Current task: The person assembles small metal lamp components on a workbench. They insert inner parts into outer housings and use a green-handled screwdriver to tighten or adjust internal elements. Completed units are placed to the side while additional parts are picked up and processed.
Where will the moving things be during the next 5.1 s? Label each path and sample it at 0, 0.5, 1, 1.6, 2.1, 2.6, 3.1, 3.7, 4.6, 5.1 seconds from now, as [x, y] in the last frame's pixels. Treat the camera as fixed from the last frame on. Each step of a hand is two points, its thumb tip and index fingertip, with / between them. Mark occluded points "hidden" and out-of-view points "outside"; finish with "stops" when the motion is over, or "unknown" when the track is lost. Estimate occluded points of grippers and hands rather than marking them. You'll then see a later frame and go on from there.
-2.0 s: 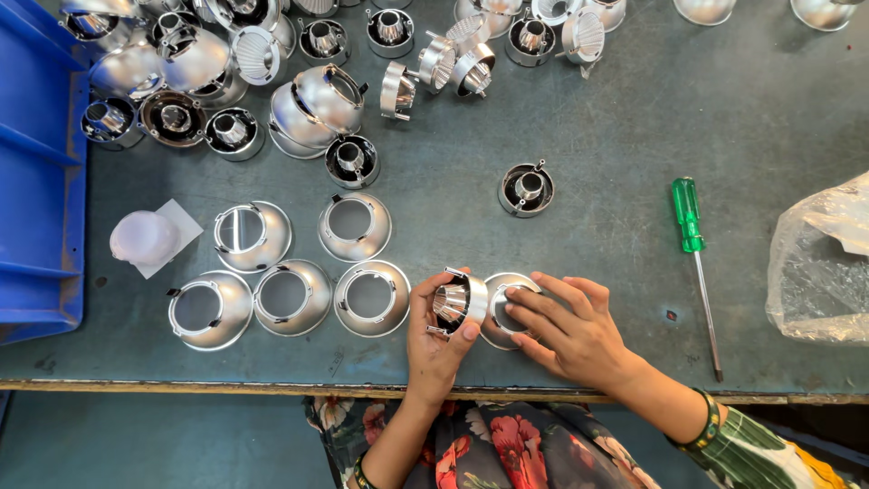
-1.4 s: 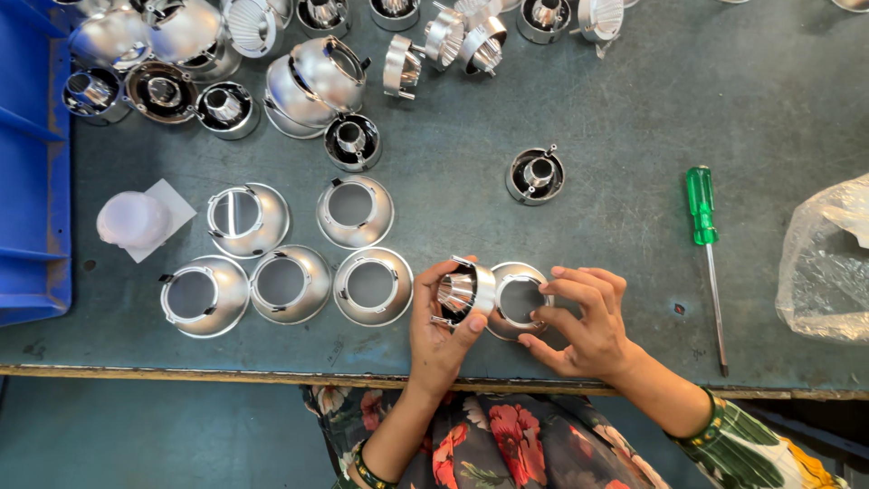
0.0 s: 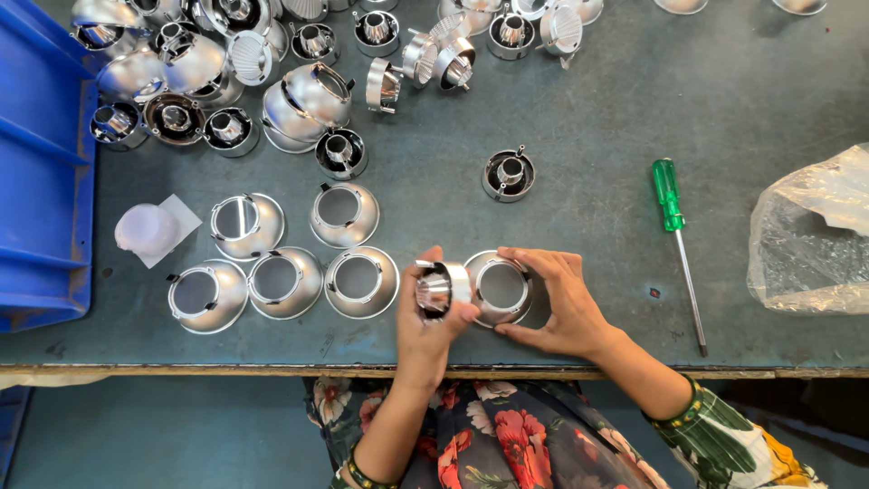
chrome ribbed reflector insert: [443, 289] [501, 300] [509, 310] [509, 310] [509, 321] [510, 322] [490, 302] [504, 281] [477, 286] [480, 287]
silver dome lamp housing: [497, 288] [503, 302] [512, 316] [511, 313] [513, 324] [514, 324] [501, 309] [506, 315] [478, 321] [481, 321]
left hand: [474, 310]/[440, 252] [527, 333]/[486, 265] [529, 342]/[498, 271] [542, 360]/[497, 262] [539, 354]/[504, 280] [538, 354]/[499, 282] [520, 338]/[486, 263] [464, 281]/[489, 269] [437, 292]/[460, 282] [438, 293]/[461, 283]
right hand: [499, 328]/[516, 253] [500, 331]/[520, 247] [517, 345]/[523, 266] [508, 352]/[509, 281] [514, 350]/[508, 284] [520, 356]/[509, 284] [508, 355]/[531, 263] [501, 340]/[524, 271] [510, 288]/[498, 281] [514, 289]/[501, 284]

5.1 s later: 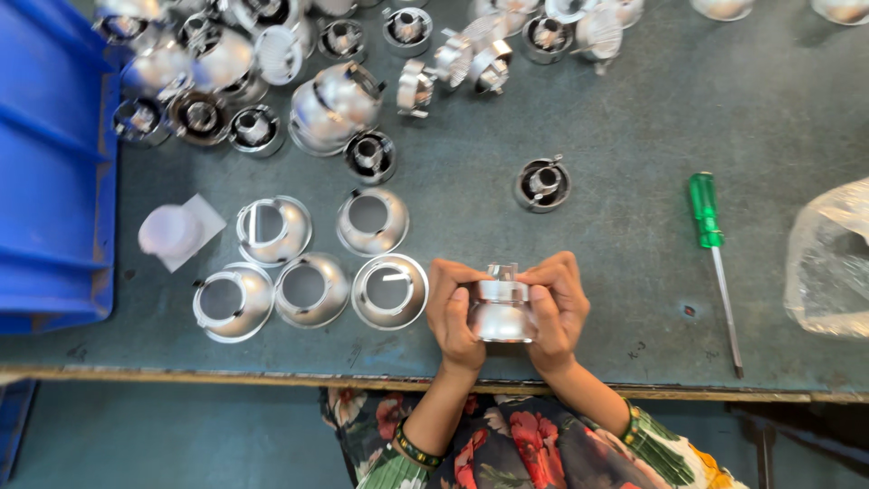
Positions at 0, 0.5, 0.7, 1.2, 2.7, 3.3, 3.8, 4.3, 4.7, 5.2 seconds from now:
chrome ribbed reflector insert: [502, 288] [501, 273] [500, 268] [499, 255] [522, 292] [501, 266] [536, 296] [519, 289] stops
silver dome lamp housing: [502, 322] [500, 305] [499, 299] [497, 285] [540, 331] [514, 309] [537, 300] [519, 296] stops
green-handled screwdriver: [718, 268] [718, 268] [718, 268] [718, 268] [718, 268] [718, 268] [709, 270] [640, 305] [619, 342] [603, 342]
left hand: [461, 293]/[482, 283] [437, 259]/[443, 237] [473, 268]/[466, 234] [486, 283]/[459, 244] [547, 330]/[503, 293] [509, 291]/[482, 236] [558, 331]/[523, 259] [546, 314]/[505, 255] [550, 322]/[507, 260] [549, 321]/[505, 260]
right hand: [537, 291]/[522, 285] [463, 295]/[463, 279] [460, 292]/[462, 281] [558, 273]/[522, 244] [580, 293]/[543, 272] [516, 291]/[516, 278] [678, 291]/[706, 264] [654, 347]/[645, 317] [634, 384]/[628, 342] [622, 387]/[616, 344]

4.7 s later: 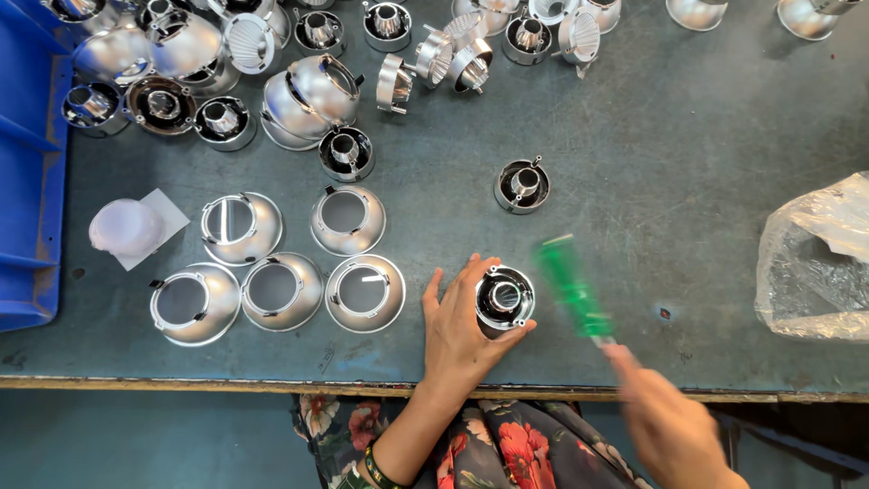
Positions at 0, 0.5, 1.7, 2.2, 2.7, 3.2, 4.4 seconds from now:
chrome ribbed reflector insert: [505, 296] [504, 297] [519, 317] [520, 324] [518, 325] [516, 323] [498, 309]
silver dome lamp housing: [505, 302] [504, 304] [518, 325] [517, 331] [516, 332] [515, 331] [498, 316]
green-handled screwdriver: [604, 348] [587, 347] [589, 345] [609, 392] [603, 388] [597, 375] [619, 367]
left hand: [535, 327]/[491, 264] [534, 326]/[489, 264] [543, 350]/[504, 284] [544, 355]/[502, 290] [542, 353]/[503, 291] [540, 354]/[499, 289] [529, 338]/[485, 271]
right hand: [618, 390]/[612, 347] [605, 392]/[599, 348] [612, 391]/[595, 338] [641, 441]/[644, 397] [621, 443]/[618, 397] [612, 420]/[608, 370] [639, 407]/[634, 357]

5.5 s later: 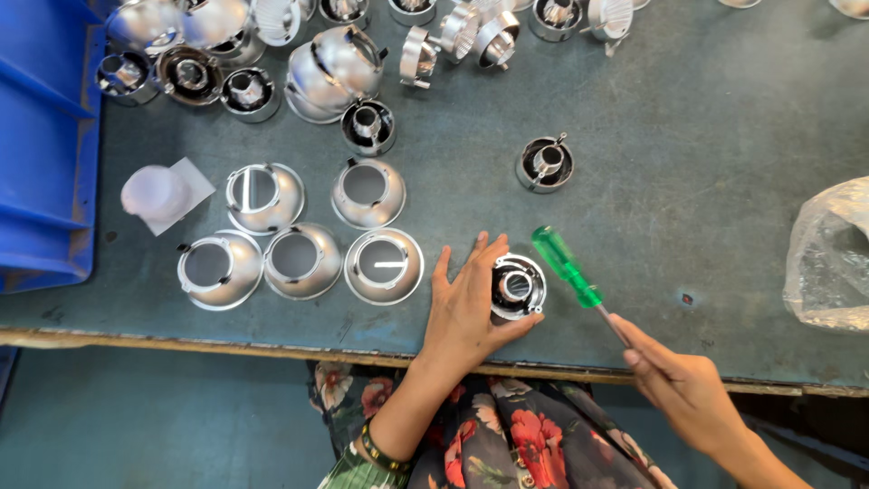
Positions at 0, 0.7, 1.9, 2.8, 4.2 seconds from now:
chrome ribbed reflector insert: [516, 285] [525, 284] [535, 302] [530, 299] [528, 273]
silver dome lamp housing: [517, 291] [526, 288] [535, 308] stops
green-handled screwdriver: [608, 318] [588, 328] [631, 362] [610, 302] [550, 242]
left hand: [537, 318]/[500, 246] [550, 312]/[519, 240] [559, 332]/[525, 264] [556, 332]/[521, 259] [489, 274]/[510, 262]
right hand: [629, 361]/[620, 317] [606, 373]/[591, 334] [659, 405]/[664, 369] [621, 343]/[621, 303] [566, 271]/[538, 264]

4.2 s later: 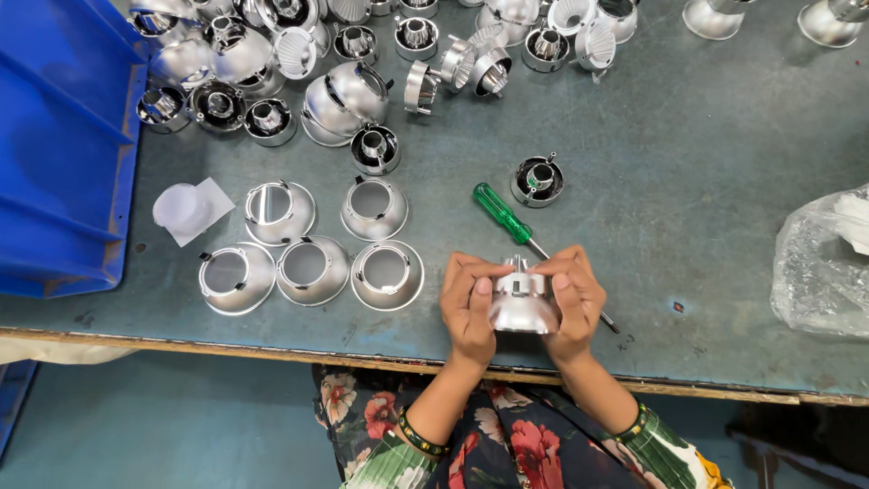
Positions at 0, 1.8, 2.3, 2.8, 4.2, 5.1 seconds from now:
chrome ribbed reflector insert: [520, 280] hidden [735, 172] stops
silver dome lamp housing: [523, 314] hidden [699, 189] stops
chrome ribbed reflector insert: [536, 181] [536, 181] [536, 181] [536, 181] [501, 276] [500, 285]
silver dome lamp housing: [387, 274] [387, 274] [387, 274] [387, 274] [494, 288] [489, 292]
left hand: [484, 282]/[505, 272] [484, 265]/[482, 250] [495, 265]/[492, 254] [396, 293]/[354, 233] [507, 315]/[470, 238] [494, 325]/[470, 246]
right hand: [558, 279]/[533, 275] [714, 308]/[796, 251] [695, 182]/[784, 147] [532, 194]/[571, 131] [506, 310]/[499, 233] [498, 322]/[480, 270]

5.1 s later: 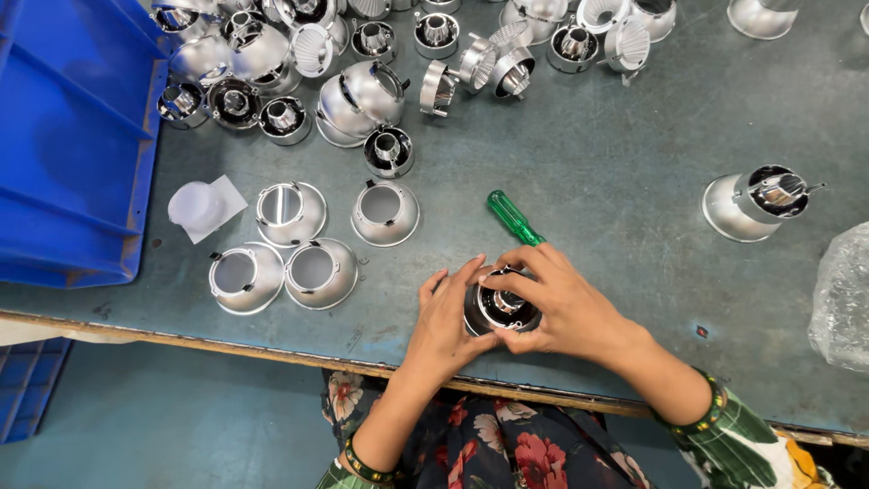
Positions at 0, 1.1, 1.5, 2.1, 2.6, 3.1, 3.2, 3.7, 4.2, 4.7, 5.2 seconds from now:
green-handled screwdriver: [549, 255] [549, 255] [549, 255] [549, 255] [549, 255] [549, 255] [549, 255] [549, 255] [549, 255] [600, 312] [604, 340]
chrome ribbed reflector insert: [509, 299] [538, 230] [521, 231] [516, 251] [515, 251] [502, 231] [504, 231] [520, 232] [538, 265] [531, 281] [529, 284]
silver dome lamp housing: [497, 307] [551, 268] [525, 266] [515, 285] [518, 285] [505, 265] [507, 264] [525, 261] [531, 277] [526, 289] [528, 292]
left hand: [501, 338]/[480, 256] [524, 252]/[515, 220] [492, 237]/[498, 230] [473, 264]/[487, 254] [479, 260]/[491, 250] [459, 246]/[475, 236] [468, 246]/[480, 235] [536, 259]/[501, 209] [574, 297]/[530, 229] [571, 318]/[519, 248] [562, 313]/[509, 236]
right hand: [505, 337]/[489, 283] [551, 270]/[565, 215] [555, 238]/[544, 216] [559, 252]/[542, 236] [549, 245]/[539, 238] [540, 235]/[520, 201] [536, 237]/[518, 203] [534, 251]/[532, 192] [603, 291]/[610, 265] [658, 350]/[655, 316] [662, 384]/[648, 341]

